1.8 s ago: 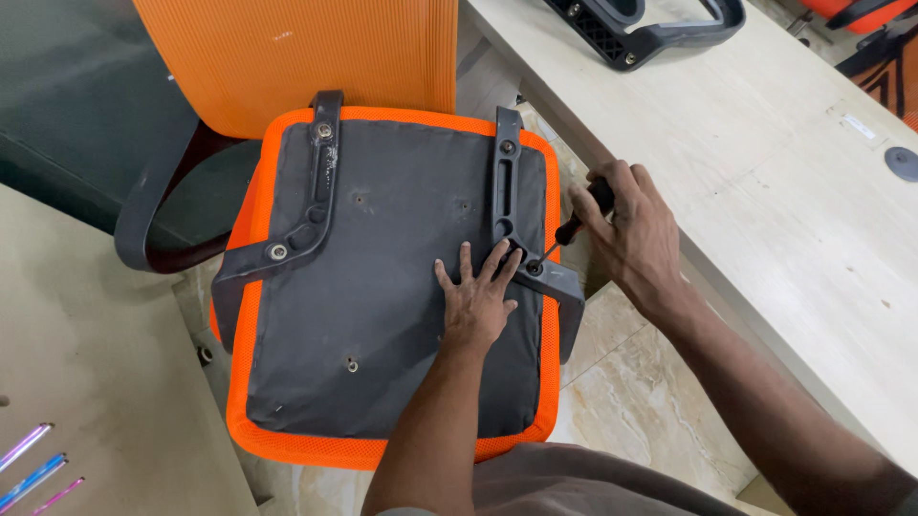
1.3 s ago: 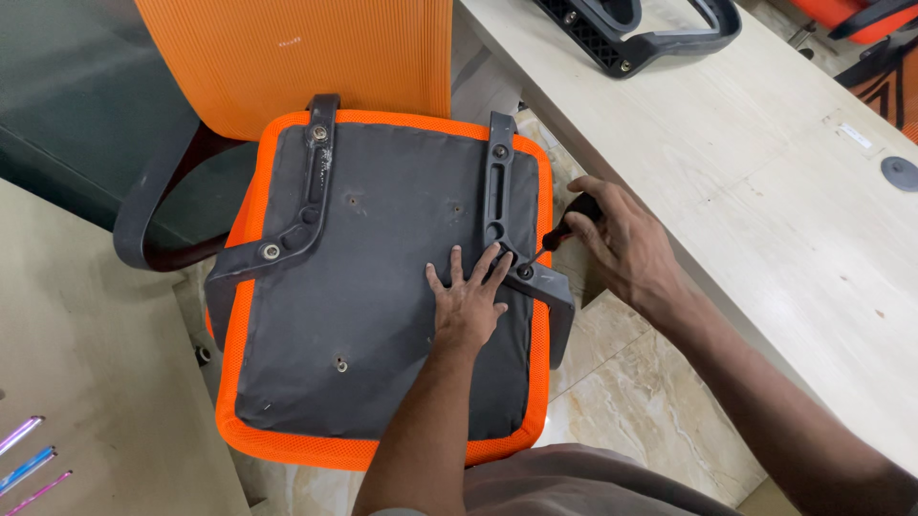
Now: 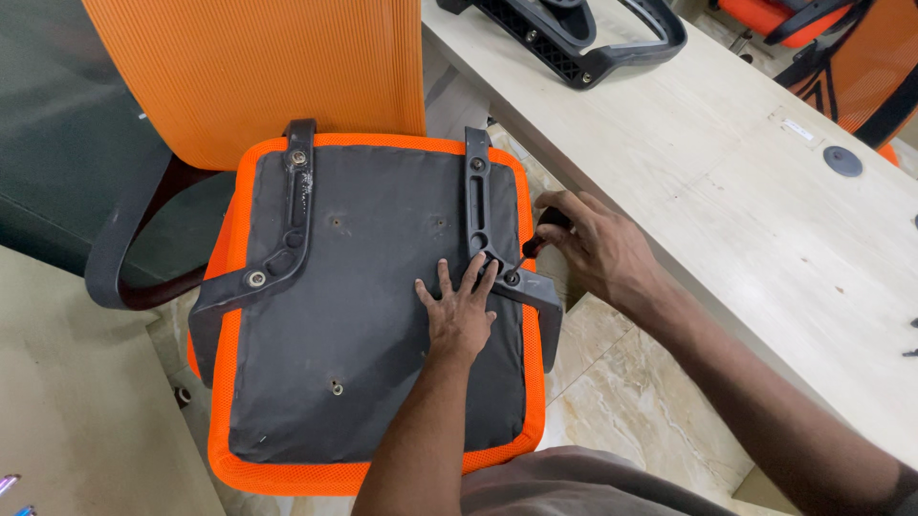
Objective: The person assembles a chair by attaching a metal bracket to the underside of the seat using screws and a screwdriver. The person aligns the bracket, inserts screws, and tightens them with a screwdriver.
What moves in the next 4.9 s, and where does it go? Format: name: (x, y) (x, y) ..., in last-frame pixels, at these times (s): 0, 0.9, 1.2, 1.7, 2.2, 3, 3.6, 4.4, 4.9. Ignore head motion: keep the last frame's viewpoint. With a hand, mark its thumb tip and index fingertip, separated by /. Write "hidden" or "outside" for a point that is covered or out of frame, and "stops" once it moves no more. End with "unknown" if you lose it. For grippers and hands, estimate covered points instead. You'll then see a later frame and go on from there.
right hand: (541, 225)/(545, 209) (531, 221)/(545, 204) (534, 215)/(537, 194) (522, 220)/(539, 202) (539, 204)/(561, 195) (536, 220)/(562, 193) (539, 233)/(550, 205) (527, 222)/(530, 214) (567, 192)/(561, 207)

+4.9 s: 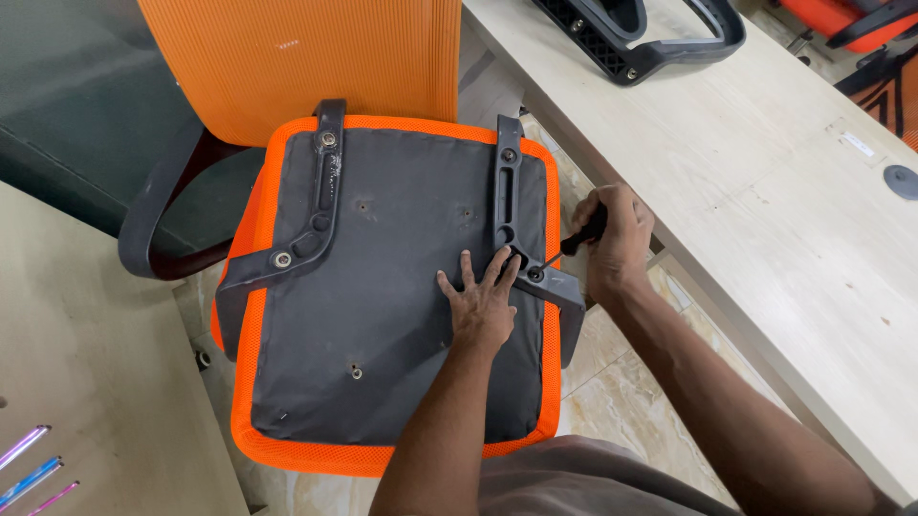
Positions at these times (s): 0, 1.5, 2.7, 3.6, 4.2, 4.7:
black-handled screwdriver: (578, 236) (567, 244) (567, 241) (558, 240) (565, 236) (558, 236)
right hand: (604, 194)/(596, 209) (563, 171)/(565, 235) (575, 170)/(559, 215) (538, 203)/(532, 244) (579, 173)/(571, 223) (525, 203)/(557, 251)

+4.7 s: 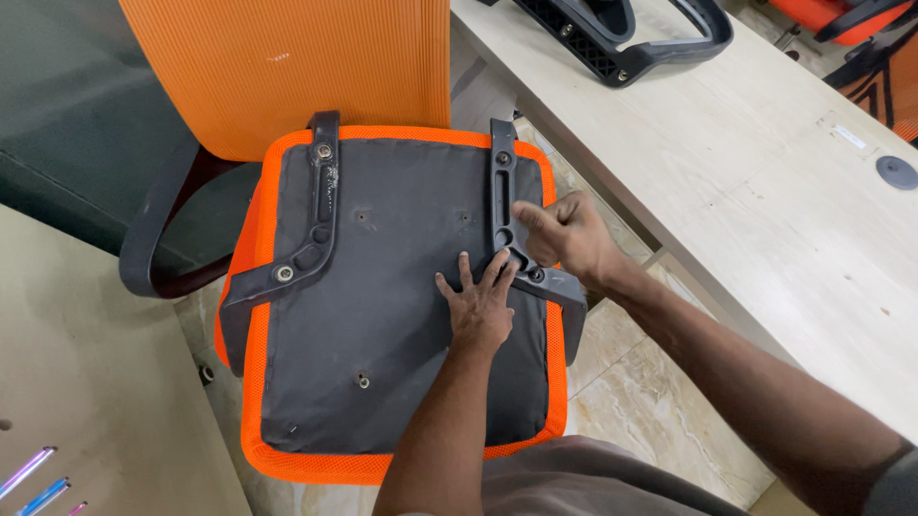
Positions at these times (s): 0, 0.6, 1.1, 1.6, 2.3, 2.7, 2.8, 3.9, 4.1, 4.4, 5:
black-handled screwdriver: (552, 241) (551, 246) (562, 241) (552, 237) (556, 237) (565, 235) (564, 241) (565, 239) (572, 235) (569, 238) (570, 228)
right hand: (518, 209)/(552, 256) (509, 238)/(543, 267) (547, 184)/(541, 221) (518, 190)/(537, 240) (529, 181)/(558, 232) (560, 176)/(551, 225) (541, 207)/(547, 254) (566, 171)/(574, 212) (583, 165)/(582, 206) (552, 201)/(560, 242) (577, 147)/(574, 197)

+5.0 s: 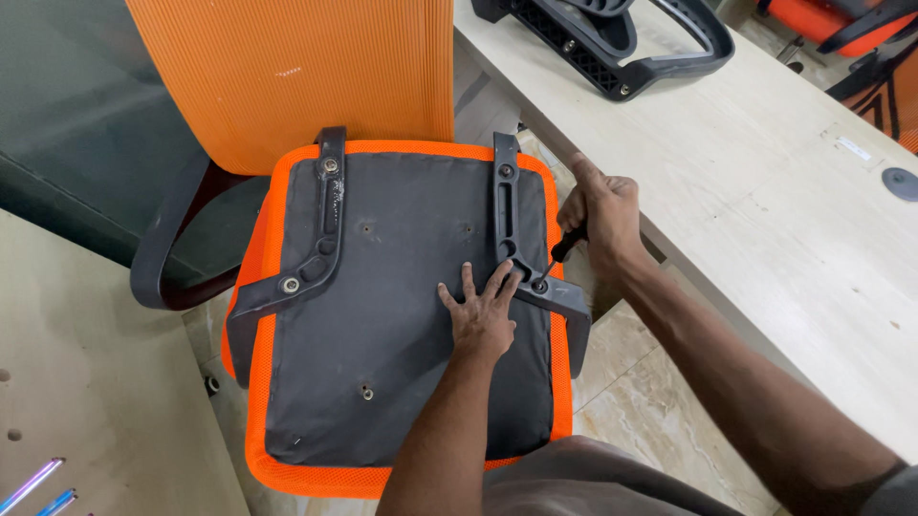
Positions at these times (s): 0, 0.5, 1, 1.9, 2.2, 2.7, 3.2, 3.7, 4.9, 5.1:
black-handled screwdriver: (569, 241) (550, 249) (556, 255) (545, 254) (539, 250) (534, 245) (549, 243) (561, 243) (555, 247) (569, 246)
right hand: (575, 162)/(573, 211) (537, 195)/(545, 245) (528, 219)/(553, 275) (502, 256)/(536, 282) (510, 200)/(528, 247) (499, 204)/(509, 246) (544, 170)/(559, 217) (541, 192)/(556, 242) (546, 182)/(559, 227) (574, 174)/(569, 219)

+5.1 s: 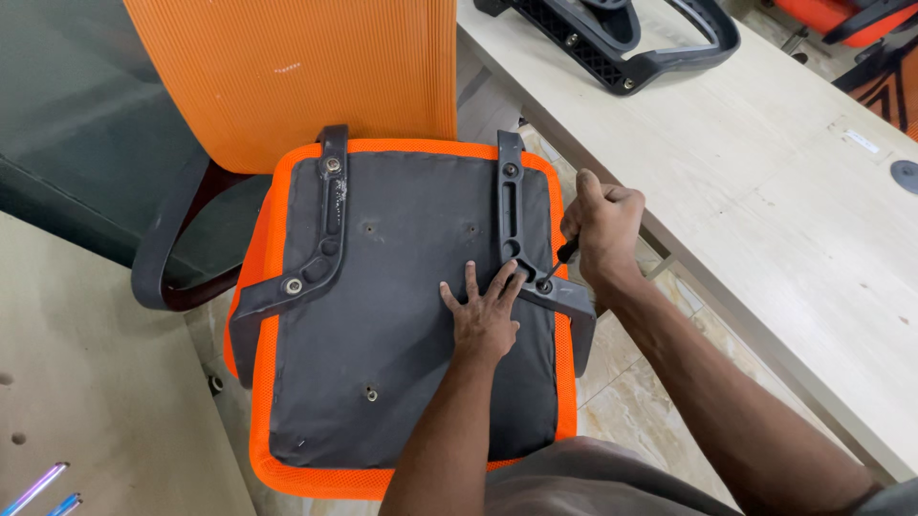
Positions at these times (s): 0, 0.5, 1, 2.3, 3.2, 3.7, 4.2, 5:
black-handled screwdriver: (574, 245) (556, 256) (570, 244) (564, 249) (572, 247) (574, 245) (573, 249) (564, 245)
right hand: (578, 171)/(573, 217) (508, 234)/(550, 279) (575, 169)/(579, 218) (542, 215)/(553, 263) (554, 204)/(565, 251) (590, 171)/(589, 212) (558, 194)/(568, 243) (563, 191)/(555, 230)

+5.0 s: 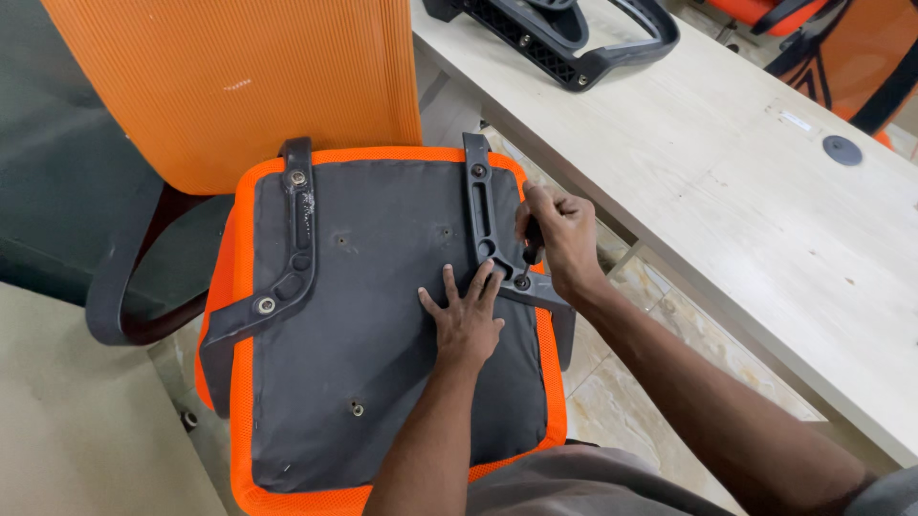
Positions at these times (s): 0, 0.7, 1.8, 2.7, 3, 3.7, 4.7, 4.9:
black-handled screwdriver: (535, 244) (616, 180) (512, 81) (512, 88) (511, 86) (474, 96) (471, 83) (471, 83)
left hand: (503, 322)/(498, 273) (513, 266)/(489, 244) (488, 213)/(461, 173) (492, 210)/(465, 169) (493, 209)/(466, 170) (482, 135)/(469, 137) (484, 133)/(472, 129) (483, 133)/(470, 129)
right hand: (529, 191)/(525, 230) (609, 115)/(618, 122) (522, 15)/(520, 34) (511, 37)/(510, 53) (510, 37)/(510, 55) (475, 34)/(463, 59) (482, 7)/(461, 44) (482, 9)/(463, 44)

